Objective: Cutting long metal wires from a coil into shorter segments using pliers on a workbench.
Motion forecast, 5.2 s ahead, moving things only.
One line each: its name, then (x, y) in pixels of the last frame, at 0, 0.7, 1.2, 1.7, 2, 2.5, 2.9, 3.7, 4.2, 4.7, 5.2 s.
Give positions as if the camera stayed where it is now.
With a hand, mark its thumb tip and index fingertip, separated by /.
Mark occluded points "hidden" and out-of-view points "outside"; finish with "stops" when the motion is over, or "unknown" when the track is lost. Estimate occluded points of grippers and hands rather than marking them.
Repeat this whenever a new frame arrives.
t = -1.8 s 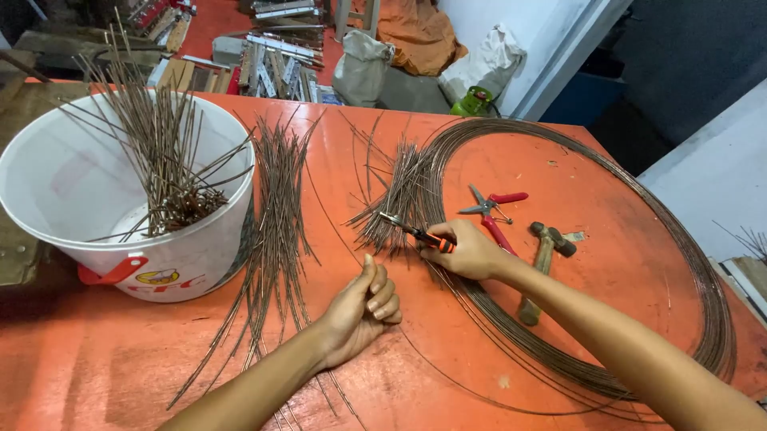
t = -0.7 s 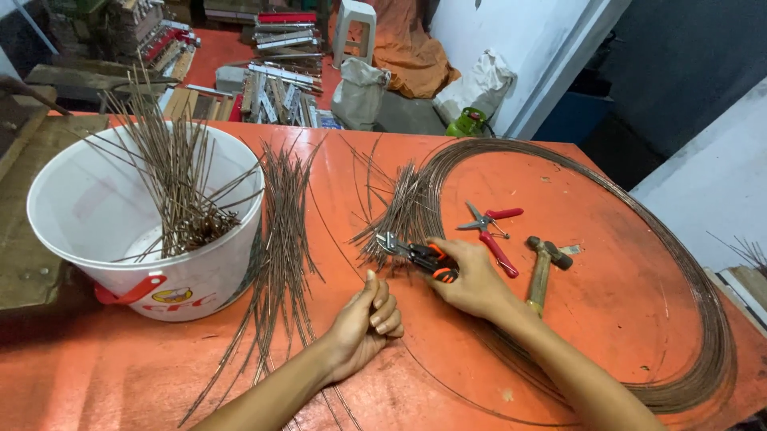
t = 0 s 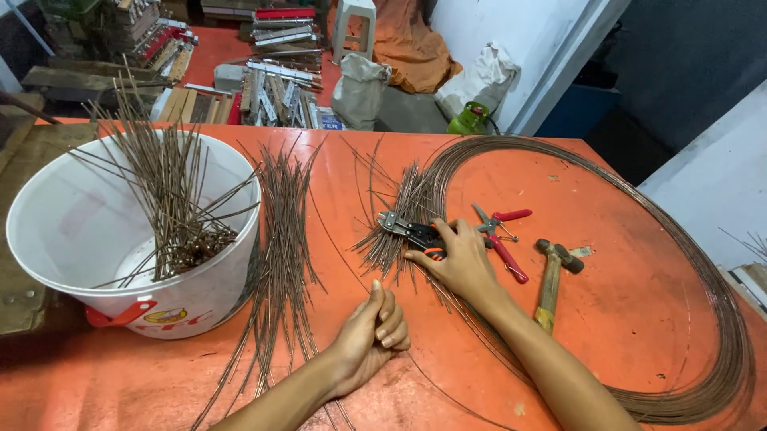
long copper wire strand: (415, 363) (379, 333) (368, 290) (369, 266) (367, 267) (365, 262) (361, 263) (357, 275) (363, 283) (363, 289) (365, 290)
left hand: (377, 279)/(384, 319) (319, 232)/(331, 263) (354, 267)/(344, 229) (353, 275)/(340, 246) (354, 274)/(342, 240) (335, 261)/(349, 244) (337, 262)/(347, 247) (344, 256)/(341, 251) (348, 264)/(341, 247) stops
right hand: (407, 254)/(431, 224) (438, 388)/(410, 358) (392, 319)/(383, 298) (393, 293)/(381, 272) (389, 288)/(377, 268) (385, 285)/(370, 272) (381, 292)/(366, 277) (373, 296)/(360, 279) (382, 305)/(375, 299) (377, 316)/(369, 312) (383, 314)/(374, 309)

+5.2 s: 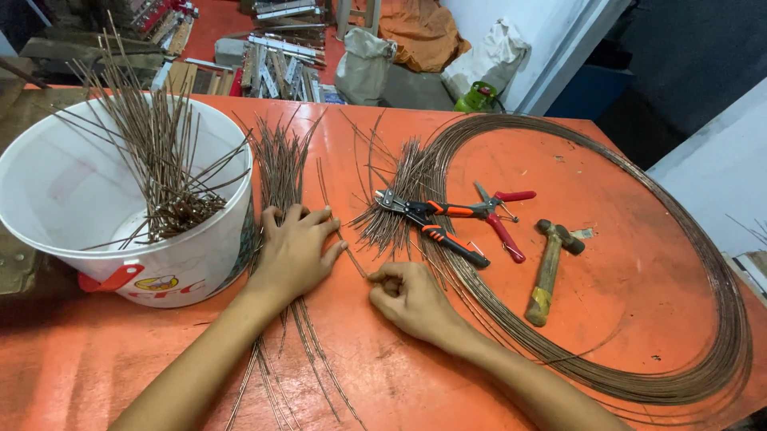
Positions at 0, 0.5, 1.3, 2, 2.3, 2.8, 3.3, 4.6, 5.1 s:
black and orange cutting pliers: (423, 214) (423, 214) (423, 214) (423, 214) (423, 214) (423, 214) (424, 213) (425, 262) (424, 265)
long copper wire strand: (360, 267) (364, 262) (384, 261) (381, 270) (376, 271) (405, 331) (408, 333) stops
left hand: (342, 241)/(336, 224) (340, 235)/(335, 215) (386, 267)/(399, 276) (379, 271)/(393, 281) (375, 271)/(415, 284) (361, 256)/(372, 291) (369, 259)/(372, 297) stops
right hand: (376, 290)/(368, 286) (381, 281)/(370, 275) (389, 274)/(386, 267) (412, 272)/(412, 242) (417, 271)/(417, 245) (428, 226)/(440, 197) (438, 246)/(432, 201) (459, 274)/(422, 256) (454, 276)/(417, 262)

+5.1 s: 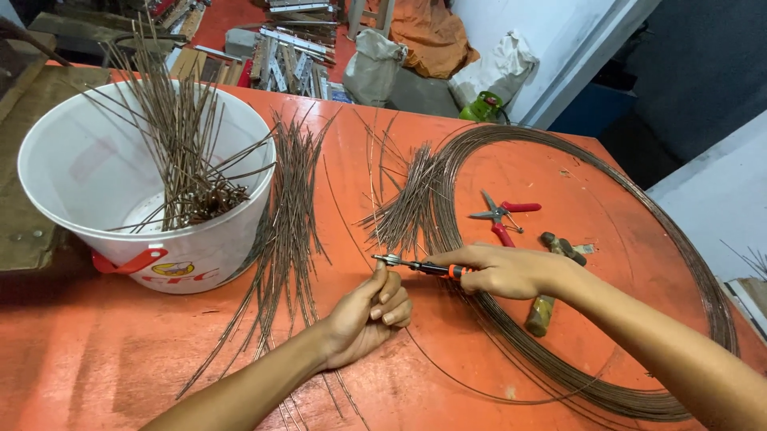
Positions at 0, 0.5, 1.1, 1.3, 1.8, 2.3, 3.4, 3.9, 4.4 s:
black and orange cutting pliers: (434, 269) (431, 269) (428, 269) (427, 268) (430, 255) (457, 236) (436, 221) stops
long copper wire strand: (413, 340) (413, 338) (409, 339) (407, 339) (409, 335) (409, 335) (399, 318) (398, 287) (378, 257)
left hand: (384, 263)/(381, 302) (383, 262)/(379, 299) (380, 261)/(376, 297) (380, 262)/(375, 298) (379, 253)/(375, 294) (377, 252)/(374, 293) (355, 235)/(357, 271) (331, 192)/(340, 227) (353, 219)/(343, 189)
right hand: (464, 282)/(426, 266) (440, 290)/(448, 285) (452, 284)/(438, 289) (451, 284)/(441, 289) (436, 267)/(425, 272) (446, 265)/(475, 261) (426, 268)/(426, 234) (458, 343)/(439, 323) (405, 298)/(392, 274)

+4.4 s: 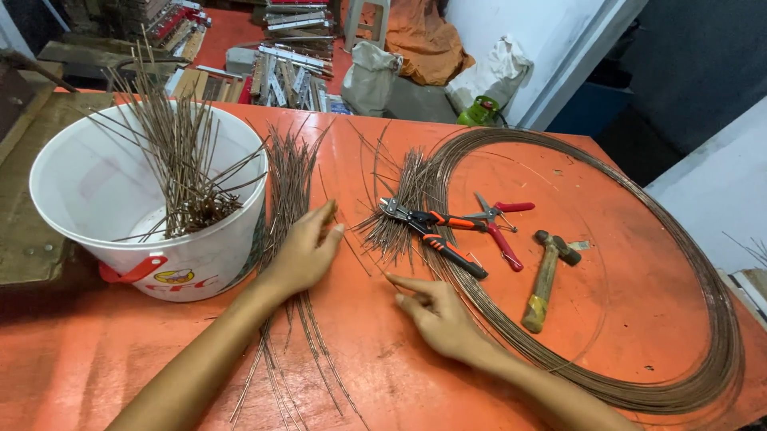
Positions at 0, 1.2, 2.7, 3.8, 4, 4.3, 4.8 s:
long copper wire strand: (370, 260) (360, 249) (372, 271) (369, 268) (367, 268) (370, 260) (388, 253)
left hand: (344, 224)/(335, 196) (342, 234)/(344, 214) (364, 244)/(342, 214) (368, 247)/(342, 214) (366, 247)/(341, 215) (361, 239)/(340, 210) (362, 227)/(347, 203)
right hand: (397, 298)/(385, 276) (380, 272)/(364, 256) (393, 292)/(377, 286) (391, 299)/(376, 281) (389, 301)/(374, 282) (395, 293)/(376, 272) (404, 279)/(392, 260)

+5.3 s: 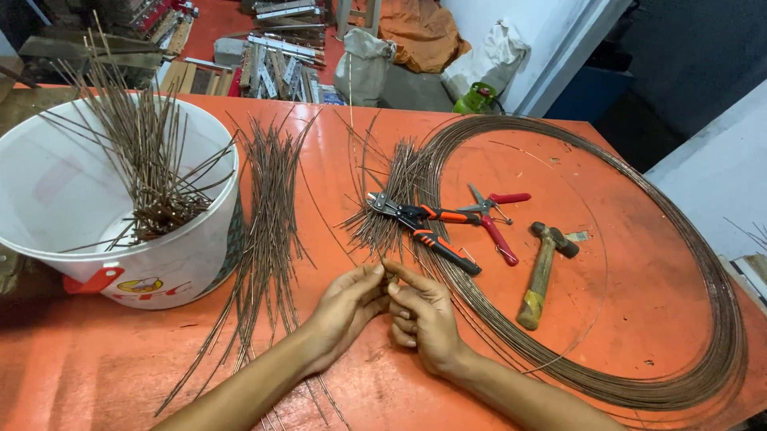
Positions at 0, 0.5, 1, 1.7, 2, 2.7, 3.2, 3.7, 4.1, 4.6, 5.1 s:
black and orange cutting pliers: (416, 219) (416, 219) (416, 219) (416, 219) (416, 219) (439, 257) (436, 267) (434, 271) (427, 267) (425, 267) (420, 267)
long copper wire strand: (381, 260) (378, 261) (384, 287) (399, 325) (400, 329) (400, 333) (399, 334) (399, 338) (399, 333) stops
left hand: (381, 270)/(390, 273) (377, 269)/(388, 279) (379, 276)/(404, 275) (367, 264)/(379, 277) (366, 259)/(378, 279) (371, 261)/(380, 282) (372, 264)/(380, 283) (375, 265)/(382, 290) (368, 260)/(377, 283) (371, 262)/(378, 284) (366, 258)/(377, 283)
right hand: (390, 288)/(381, 261) (387, 290)/(377, 265) (420, 269)/(400, 252) (448, 262)/(424, 249) (429, 269)/(446, 193) (482, 278)/(423, 263) (476, 298)/(420, 263) (450, 294)/(424, 262) (446, 290)/(420, 264) (425, 313)/(423, 255) (429, 288)/(427, 285)

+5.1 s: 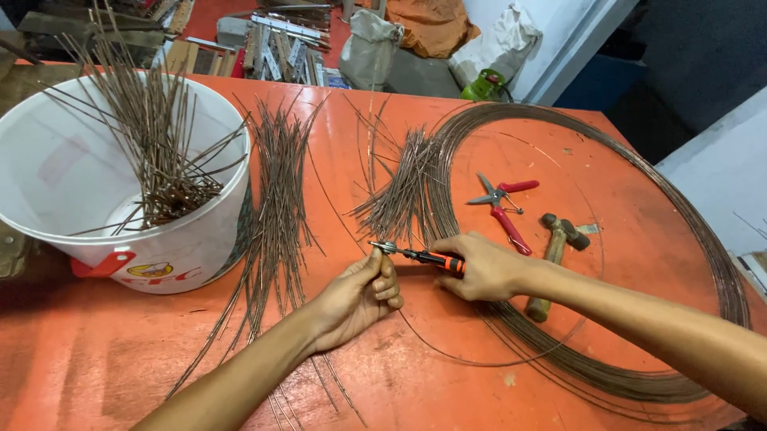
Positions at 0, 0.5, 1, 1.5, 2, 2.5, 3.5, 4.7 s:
black and orange cutting pliers: (431, 257) (425, 258) (422, 257) (427, 254) (442, 219) (440, 222) (445, 217) (418, 195)
left hand: (377, 248)/(388, 274) (374, 247)/(383, 274) (371, 245)/(379, 271) (374, 243)/(381, 272) (368, 241)/(376, 269) stops
right hand: (440, 279)/(438, 276) (451, 276)/(441, 278) (446, 277)/(442, 276) (439, 271)/(437, 275) (434, 251)/(449, 257) (431, 242)/(438, 259) (441, 232)/(450, 248) (400, 221)/(424, 174)

